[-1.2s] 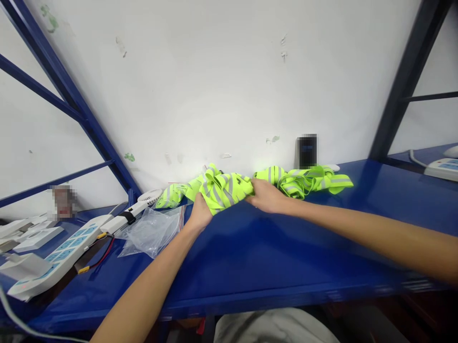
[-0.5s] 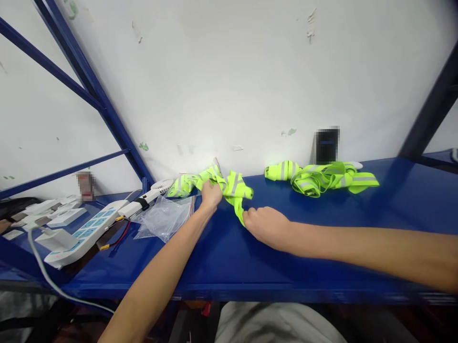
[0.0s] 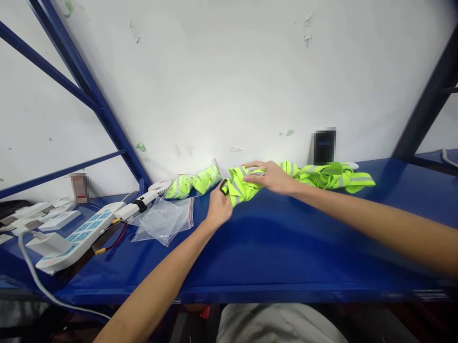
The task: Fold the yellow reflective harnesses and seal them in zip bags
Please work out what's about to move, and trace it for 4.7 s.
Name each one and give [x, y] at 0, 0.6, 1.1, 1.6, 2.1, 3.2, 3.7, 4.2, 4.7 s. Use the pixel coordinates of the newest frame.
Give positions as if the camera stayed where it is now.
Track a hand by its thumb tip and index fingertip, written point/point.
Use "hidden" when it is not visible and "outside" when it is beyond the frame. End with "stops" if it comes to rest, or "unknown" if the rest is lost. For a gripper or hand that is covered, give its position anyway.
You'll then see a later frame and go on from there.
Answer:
yellow reflective harness: [242, 185] [241, 181] [241, 186] [241, 198] [244, 201] [240, 202] [245, 210] [249, 210] [249, 208]
left hand: [239, 189]/[240, 182] [231, 181]/[234, 174] [245, 200]/[234, 176] [241, 204]/[235, 190] [241, 195]/[234, 197] [233, 193]/[225, 199] [238, 199]/[236, 204] [241, 203]/[241, 211] [240, 196]/[239, 199]
right hand: [243, 178]/[242, 176] [241, 173]/[245, 170] [237, 175]/[236, 167] [243, 182]/[241, 185] [246, 185]/[243, 186] [236, 212]/[235, 181] [245, 223]/[232, 200] [251, 229]/[232, 195] [246, 228]/[240, 201]

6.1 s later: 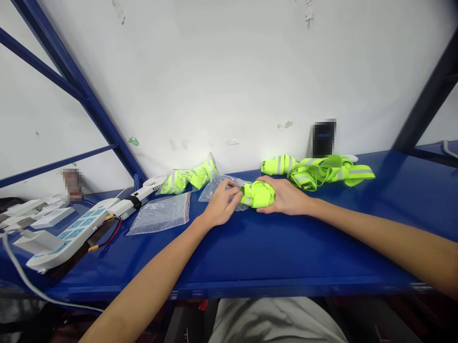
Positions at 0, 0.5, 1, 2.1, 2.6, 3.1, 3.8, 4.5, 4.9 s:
clear zip bag: [220, 189] [218, 188] [220, 185] [215, 196] [208, 195] [208, 193] [208, 194] [208, 190] [213, 184]
left hand: [241, 192]/[238, 201] [243, 192]/[245, 195] [253, 211]/[254, 180] [268, 219]/[258, 175] [257, 213]/[247, 188] [250, 208]/[247, 189] [256, 217]/[248, 186] [244, 195]/[245, 195] [249, 196]/[250, 190]
right hand: [259, 212]/[255, 186] [259, 216]/[256, 189] [254, 209]/[256, 184] [262, 186]/[262, 189] [255, 210]/[254, 204] [253, 213]/[246, 187] [253, 209]/[250, 193] [253, 207]/[249, 201] [253, 201]/[251, 189]

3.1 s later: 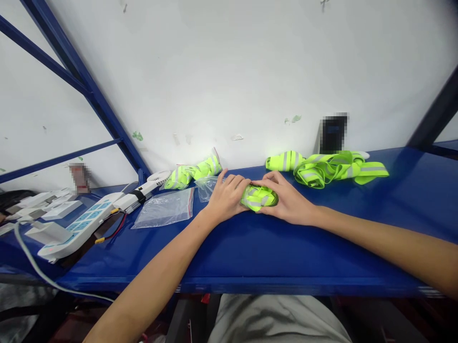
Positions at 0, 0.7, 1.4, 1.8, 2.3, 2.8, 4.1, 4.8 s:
yellow reflective harness: [258, 197] [258, 196] [259, 198] [260, 192] [258, 192] [260, 192] [239, 189] [245, 204]
clear zip bag: [211, 189] [211, 190] [211, 185] [217, 179] [214, 187] [214, 191] [227, 188] [248, 204]
left hand: [254, 204]/[251, 185] [260, 214]/[252, 182] [248, 191]/[248, 191] [253, 192]/[255, 186] [250, 201]/[256, 182] [262, 212]/[256, 178] [276, 207]/[274, 172] [250, 182]/[242, 197]
right hand: [257, 210]/[250, 183] [257, 206]/[254, 189] [257, 204]/[253, 197] [257, 197]/[256, 185] [257, 196]/[259, 179] [257, 189]/[258, 180] [260, 191]/[253, 191] [267, 180]/[253, 187]

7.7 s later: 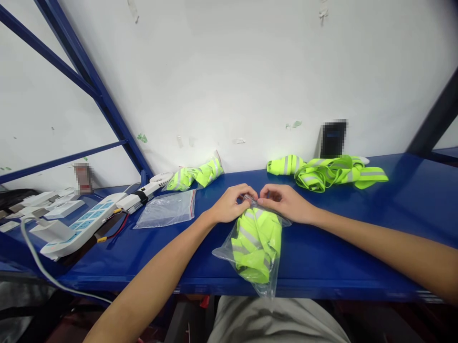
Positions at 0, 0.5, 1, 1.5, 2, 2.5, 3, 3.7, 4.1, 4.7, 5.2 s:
yellow reflective harness: [257, 243] [256, 242] [257, 243] [257, 244] [256, 239] [257, 239] [257, 239] [257, 241] [259, 242] [261, 239] [261, 234]
clear zip bag: [255, 247] [255, 246] [256, 247] [256, 247] [254, 242] [255, 242] [256, 242] [255, 244] [257, 245] [260, 242] [261, 235]
left hand: [250, 202]/[258, 202] [249, 200]/[256, 204] [252, 197]/[259, 201] [249, 202]/[246, 194] [252, 195]/[247, 202] [254, 192]/[248, 204] [258, 197]/[256, 205] [259, 200]/[251, 207] [259, 201]/[251, 209] [254, 199]/[247, 208] [246, 196]/[249, 200]
right hand: [258, 202]/[261, 202] [260, 205]/[264, 208] [264, 198]/[263, 201] [260, 200]/[255, 197] [259, 202]/[262, 208] [258, 200]/[259, 208] [259, 201]/[259, 209] [257, 202]/[259, 210] [262, 205]/[266, 212] [264, 203]/[271, 209] [271, 202]/[274, 209]

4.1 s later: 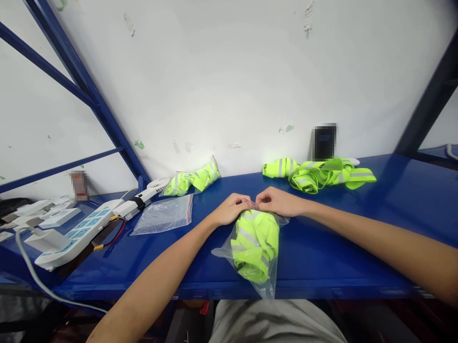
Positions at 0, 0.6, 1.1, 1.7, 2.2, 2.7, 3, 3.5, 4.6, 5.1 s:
yellow reflective harness: [255, 245] [257, 242] [257, 236] [257, 246] [256, 251] [257, 247] [258, 251] [258, 254] [262, 252] [263, 254]
clear zip bag: [253, 248] [256, 244] [257, 238] [259, 248] [258, 253] [259, 251] [260, 253] [260, 258] [265, 257] [265, 258]
left hand: [254, 205]/[247, 212] [249, 203]/[243, 211] [241, 199]/[244, 204] [248, 207]/[240, 216] [257, 207]/[254, 213] [252, 207]/[251, 213] [255, 208]/[253, 214] [257, 211]/[255, 215] stops
right hand: [257, 208]/[262, 215] [259, 207]/[266, 212] [266, 205]/[269, 212] [259, 205]/[265, 210] [262, 207]/[270, 211] [263, 208]/[267, 212] [260, 208]/[266, 213] [259, 211]/[264, 215] stops

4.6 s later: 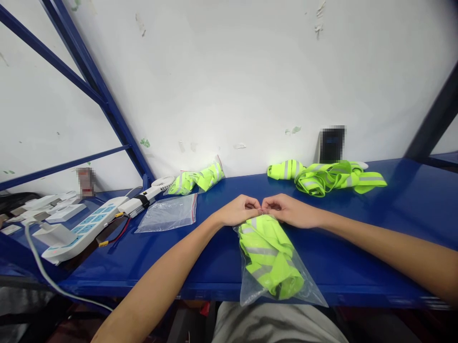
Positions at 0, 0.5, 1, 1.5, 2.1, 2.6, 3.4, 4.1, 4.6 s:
yellow reflective harness: [268, 254] [269, 256] [260, 249] [246, 209] [236, 182] stops
clear zip bag: [271, 259] [271, 260] [261, 253] [244, 210] [237, 182] stops
yellow reflective harness: [336, 178] [336, 178] [336, 178] [336, 178] [328, 178] [298, 185] [229, 216] [238, 199] [237, 145]
left hand: [264, 214]/[260, 218] [266, 213]/[257, 218] [263, 213]/[241, 209] [206, 167]/[212, 175] [249, 200]/[250, 204] [267, 221]/[267, 203] unknown
right hand: [264, 215]/[270, 218] [264, 214]/[269, 219] [264, 213]/[281, 215] [256, 185]/[259, 194] [321, 172]/[316, 164] [299, 177]/[296, 175] [231, 205]/[222, 205] [263, 226]/[268, 224] [247, 134]/[262, 143]

